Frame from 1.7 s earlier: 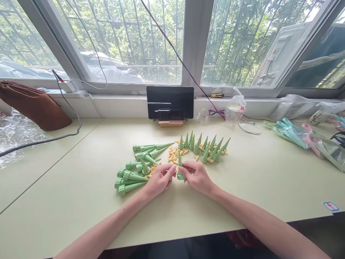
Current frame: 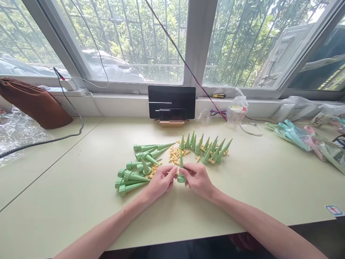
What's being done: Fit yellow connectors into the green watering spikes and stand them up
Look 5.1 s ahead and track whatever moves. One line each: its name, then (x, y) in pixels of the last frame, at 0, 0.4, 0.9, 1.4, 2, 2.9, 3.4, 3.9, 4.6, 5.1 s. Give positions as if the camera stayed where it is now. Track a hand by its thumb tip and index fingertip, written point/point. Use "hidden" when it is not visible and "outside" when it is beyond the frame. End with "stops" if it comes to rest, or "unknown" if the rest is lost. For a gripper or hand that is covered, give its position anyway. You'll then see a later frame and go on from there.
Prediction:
green watering spike: (181, 171) (181, 172) (181, 172) (181, 171) (182, 168) (178, 171) (173, 174) (173, 177) (174, 174) (174, 172)
left hand: (179, 167)/(175, 180) (177, 170)/(172, 181) (179, 168)/(174, 181) (178, 167)/(172, 179) (174, 163)/(174, 175) (182, 168)/(180, 174) (175, 167)/(167, 177) (175, 166)/(169, 178) (183, 184)/(180, 193) (177, 172)/(176, 178)
right hand: (179, 168)/(181, 179) (180, 166)/(179, 178) (180, 168)/(181, 179) (179, 168)/(182, 178) (181, 166)/(181, 173) (178, 167)/(175, 163) (187, 158)/(185, 158) (187, 158)/(185, 160) (186, 159)/(186, 162) (185, 161)/(181, 160)

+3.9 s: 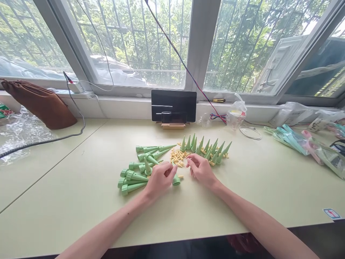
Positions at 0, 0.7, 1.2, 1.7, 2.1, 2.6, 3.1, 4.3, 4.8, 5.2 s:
left hand: (176, 166)/(170, 178) (184, 185)/(180, 193) (178, 173)/(177, 178) (176, 171)/(174, 178) (174, 169)/(175, 175) (176, 170)/(179, 166) (176, 169)/(180, 167) (176, 169)/(180, 169) (181, 174)/(181, 174) (183, 174)/(183, 175)
right hand: (188, 159)/(187, 161) (187, 161)/(186, 164) (186, 163)/(183, 162) (186, 165)/(181, 164) (187, 167)/(183, 168) (186, 167)/(185, 167) (186, 167)/(186, 167) (187, 165)/(184, 167) (184, 164)/(186, 167) (182, 167)/(186, 172)

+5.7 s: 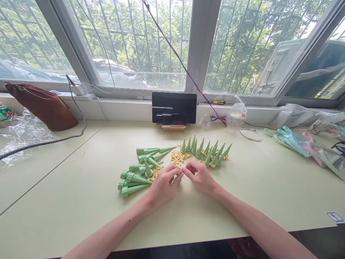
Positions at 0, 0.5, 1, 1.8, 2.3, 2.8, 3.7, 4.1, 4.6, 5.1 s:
green watering spike: (176, 178) (176, 178) (176, 178) (176, 174) (176, 168) (176, 168) (176, 169) (177, 169) (175, 169) (174, 167)
yellow connector: (181, 175) (181, 175) (181, 175) (181, 173) (180, 169) stops
small yellow valve plug: (182, 170) (182, 169) (185, 165) (184, 165) (184, 165) (184, 163) (185, 165) (183, 166) stops
left hand: (181, 174)/(182, 179) (179, 171)/(181, 176) (179, 171)/(179, 173) (182, 177)/(182, 172) (180, 176)/(181, 164) stops
right hand: (183, 169)/(186, 174) (183, 170)/(183, 173) (186, 165)/(187, 168) (186, 165)/(186, 169) (186, 165)/(182, 169) (186, 164)/(184, 168) (187, 165)/(185, 171) (184, 167)/(183, 169) stops

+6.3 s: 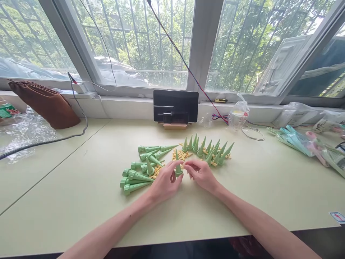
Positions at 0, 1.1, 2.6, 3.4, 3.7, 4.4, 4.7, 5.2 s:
left hand: (181, 175)/(185, 164) (181, 175)/(185, 165) (181, 172)/(177, 151) (180, 173)/(182, 165) (181, 172)/(181, 167) (181, 171)/(182, 164) (182, 170)/(183, 162) (182, 170)/(182, 161)
right hand: (185, 166)/(184, 169) (185, 166)/(189, 176) (183, 171)/(187, 176) (182, 173)/(184, 178) (182, 172)/(182, 178) (182, 173)/(187, 180) (182, 172)/(183, 178) (182, 172)/(181, 173)

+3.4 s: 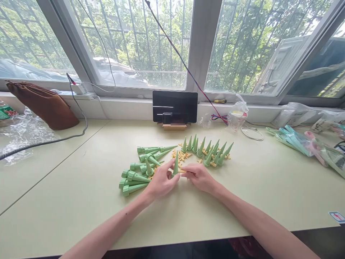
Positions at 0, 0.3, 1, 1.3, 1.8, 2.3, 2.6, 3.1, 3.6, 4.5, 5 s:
right hand: (181, 173)/(184, 179) (182, 173)/(182, 179) (182, 174)/(186, 181) (181, 173)/(183, 178) (182, 173)/(180, 174) (182, 174)/(184, 179) (182, 174)/(190, 180) stops

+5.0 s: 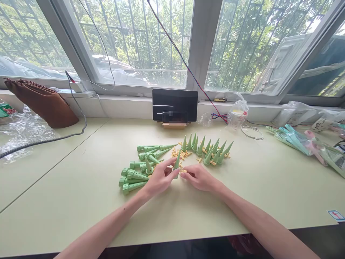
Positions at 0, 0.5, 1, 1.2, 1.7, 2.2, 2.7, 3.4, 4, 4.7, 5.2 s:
right hand: (181, 173)/(192, 179) (182, 171)/(193, 179) (182, 174)/(193, 178) (182, 172)/(194, 177) (182, 172)/(193, 178) (182, 171)/(185, 174) (183, 169)/(184, 173) (183, 171)/(182, 167) stops

